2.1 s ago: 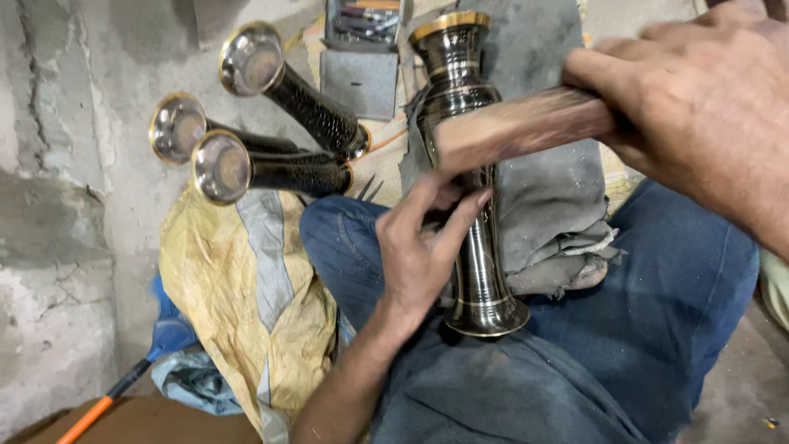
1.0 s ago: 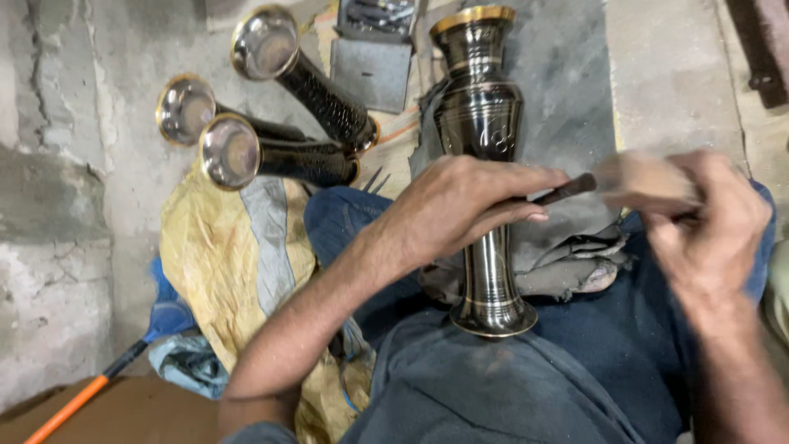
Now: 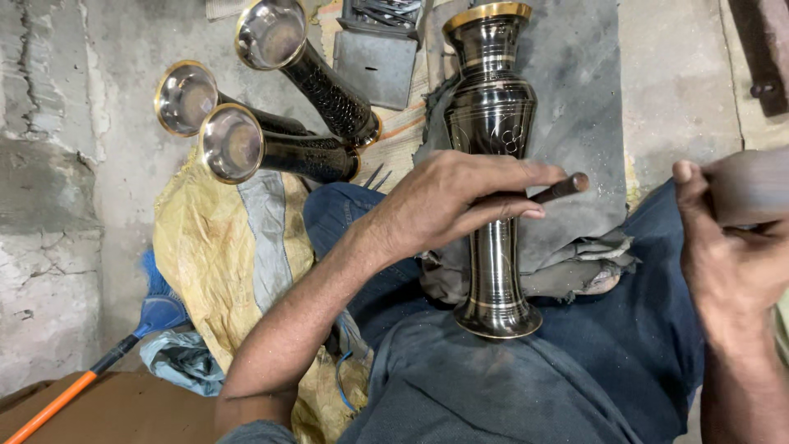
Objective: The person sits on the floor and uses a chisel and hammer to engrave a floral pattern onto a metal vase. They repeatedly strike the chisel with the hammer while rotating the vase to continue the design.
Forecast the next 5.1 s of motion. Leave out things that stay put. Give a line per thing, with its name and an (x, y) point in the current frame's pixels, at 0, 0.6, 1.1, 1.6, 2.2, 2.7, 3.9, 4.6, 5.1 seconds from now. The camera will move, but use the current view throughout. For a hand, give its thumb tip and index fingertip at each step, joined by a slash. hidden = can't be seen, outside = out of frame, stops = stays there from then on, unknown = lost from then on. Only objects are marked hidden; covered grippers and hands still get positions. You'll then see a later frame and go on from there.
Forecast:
small metal chisel: (549, 194) (534, 191) (487, 174) (457, 214) (535, 199) (555, 239) (500, 161) (563, 196) (548, 188)
wooden block mallet: (752, 191) (724, 179) (584, 71) (513, 138) (651, 180) (727, 230) (546, 326) (708, 198) (645, 188)
left hand: (530, 222)/(553, 182) (521, 218)/(540, 178) (497, 201)/(478, 167) (486, 212)/(468, 191) (522, 229)/(539, 191) (520, 246)/(562, 222) (509, 194)/(511, 149) (550, 222)/(578, 188) (532, 215)/(551, 175)
right hand: (685, 179)/(708, 183) (672, 186)/(690, 185) (611, 118)/(606, 74) (550, 126)/(544, 78) (681, 182)/(687, 162) (669, 192)/(687, 198) (562, 331)/(560, 294) (642, 190)/(670, 188) (639, 191)/(667, 186)

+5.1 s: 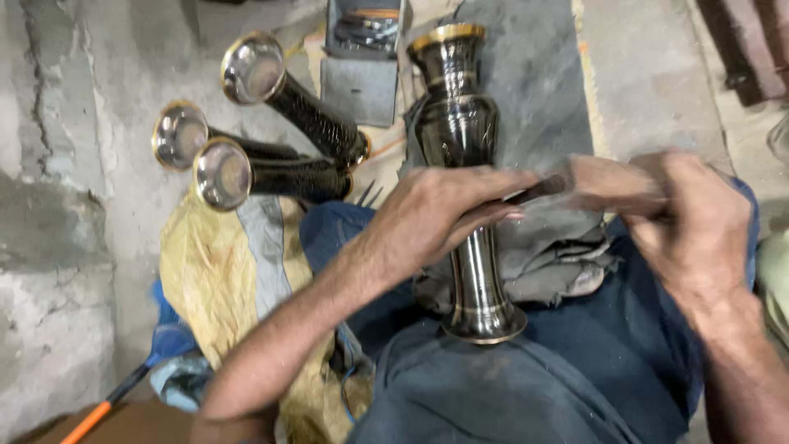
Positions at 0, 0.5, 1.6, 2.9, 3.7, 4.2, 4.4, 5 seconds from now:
small metal chisel: (528, 195) (472, 183) (520, 194) (438, 236) (438, 234) (438, 232) (438, 232) (489, 182)
wooden block mallet: (626, 187) (572, 110) (667, 160) (467, 155) (473, 215) (461, 198) (501, 156) (614, 140)
left hand: (514, 222)/(529, 182) (484, 207)/(462, 173) (509, 221)/(530, 181) (458, 220)/(438, 218) (465, 231)/(439, 221) (463, 227)/(436, 213) (471, 212)/(448, 208) (492, 208)/(495, 167)
right hand: (621, 191)/(648, 184) (599, 140)/(605, 99) (627, 153)/(655, 133) (537, 134)/(469, 101) (557, 157)/(517, 149) (560, 160)/(513, 111) (580, 136)/(559, 89) (623, 141)/(631, 109)

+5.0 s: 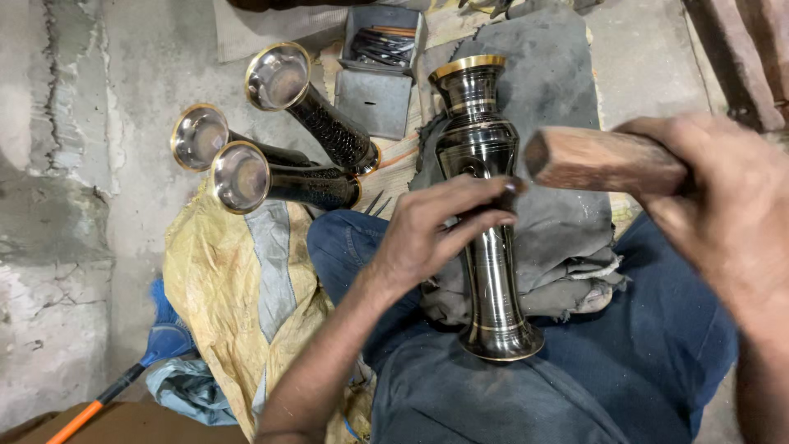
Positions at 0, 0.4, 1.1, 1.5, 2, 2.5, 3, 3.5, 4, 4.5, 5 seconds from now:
small metal chisel: (501, 197) (540, 218) (486, 190) (464, 206) (445, 214) (444, 243) (443, 239) (450, 208) (464, 207) (532, 213) (522, 197)
wooden block mallet: (623, 163) (729, 225) (615, 119) (554, 139) (482, 131) (477, 180) (478, 174) (484, 144) (549, 151) (666, 166) (658, 175)
left hand: (502, 222)/(507, 183) (525, 238)/(559, 205) (489, 219)/(489, 184) (488, 215)/(484, 188) (469, 217)/(453, 201) (465, 223)/(448, 221) (470, 218)/(452, 223) (479, 218)/(456, 209) (490, 217)/(473, 197) (512, 236)/(535, 206) (515, 226)/(525, 189)
right hand: (631, 164)/(641, 134) (639, 199)/(667, 205) (612, 149)/(635, 113) (598, 134)/(596, 95) (545, 127)/(528, 93) (572, 147)/(531, 113) (546, 149)/(529, 116) (551, 140)/(561, 104) (602, 138)/(612, 112) (636, 184)/(663, 177) (628, 186)/(658, 178)

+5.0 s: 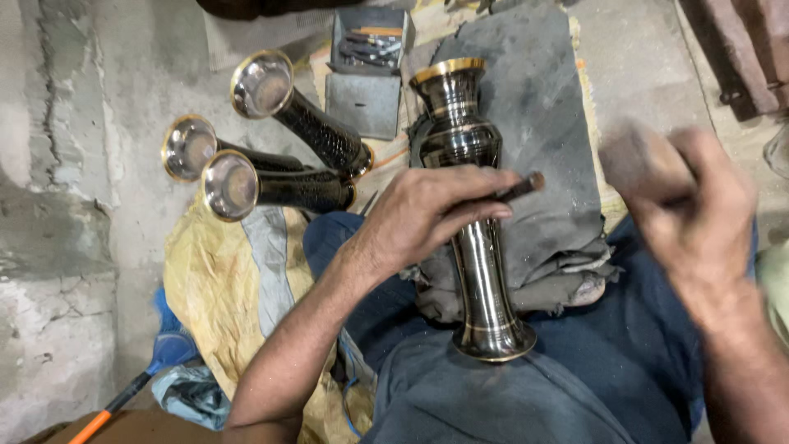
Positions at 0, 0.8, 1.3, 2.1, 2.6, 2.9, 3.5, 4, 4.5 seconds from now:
small metal chisel: (512, 192) (440, 195) (437, 224) (466, 192) (537, 199) (544, 209) (516, 178) (447, 185) (433, 220)
wooden block mallet: (650, 164) (487, 109) (470, 157) (574, 134) (681, 175) (667, 207) (653, 119) (529, 123) (484, 152)
left hand: (505, 222)/(514, 185) (462, 205)/(445, 198) (463, 209)/(442, 225) (491, 210)/(473, 174) (518, 222)/(541, 191) (516, 231)/(541, 202) (504, 209)/(510, 173) (467, 198)/(442, 178) (460, 208)/(441, 201)
right hand: (621, 176)/(650, 167) (546, 116)/(549, 79) (533, 128)/(517, 81) (611, 140)/(624, 103) (633, 182)/(660, 182) (618, 192)/(647, 196) (636, 157)/(654, 148) (573, 121)/(577, 85) (553, 123)/(533, 84)

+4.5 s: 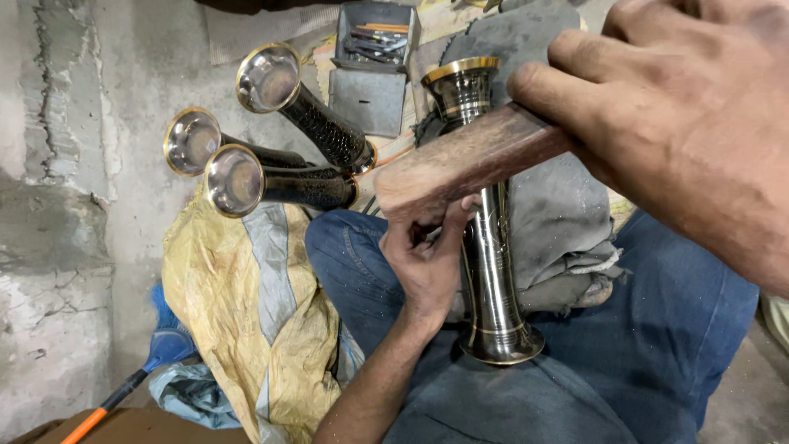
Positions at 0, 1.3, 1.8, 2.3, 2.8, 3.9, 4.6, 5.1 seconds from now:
small metal chisel: (438, 218) (493, 177) (424, 165) (486, 174) (533, 205) (436, 179) (451, 182) (491, 166)
wooden block mallet: (493, 150) (636, 134) (545, 343) (599, 164) (653, 190) (480, 104) (511, 103) (588, 126)
left hand: (465, 206)/(446, 200) (494, 200)/(490, 161) (444, 177)/(434, 149) (487, 199)/(494, 156) (511, 221)/(540, 192) (455, 186)/(439, 181) (479, 190)/(458, 165) (494, 196)/(483, 152)
right hand: (562, 123)/(544, 83) (622, 177)/(642, 160) (529, 368)/(495, 352) (610, 185)/(620, 138) (652, 162)/(669, 159) (525, 83)/(532, 52) (570, 88)/(568, 46) (622, 149)/(624, 108)

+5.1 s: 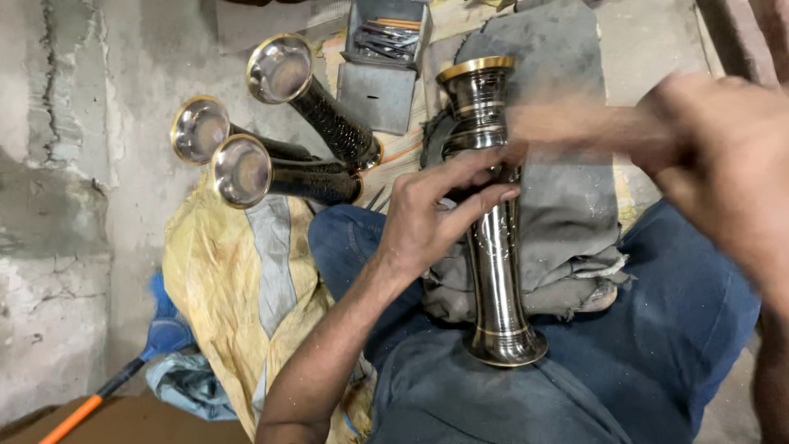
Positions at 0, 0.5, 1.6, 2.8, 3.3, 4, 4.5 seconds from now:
small metal chisel: (503, 166) (493, 105) (514, 97) (556, 116) (567, 145) (560, 141) (522, 111)
wooden block mallet: (604, 130) (621, 117) (649, 23) (684, 99) (640, 168) (666, 145) (641, 69)
left hand: (505, 198)/(496, 152) (505, 135)/(502, 92) (515, 135)/(504, 87) (538, 151)/(548, 110) (548, 170)/(570, 130) (534, 171)/(556, 133) (520, 145)/(512, 99)
right hand: (637, 155)/(642, 113) (603, 152)/(638, 123) (642, 87)/(668, 42) (621, 151)/(647, 142) (619, 174)/(646, 176) (638, 166)/(669, 159) (649, 101)/(671, 60)

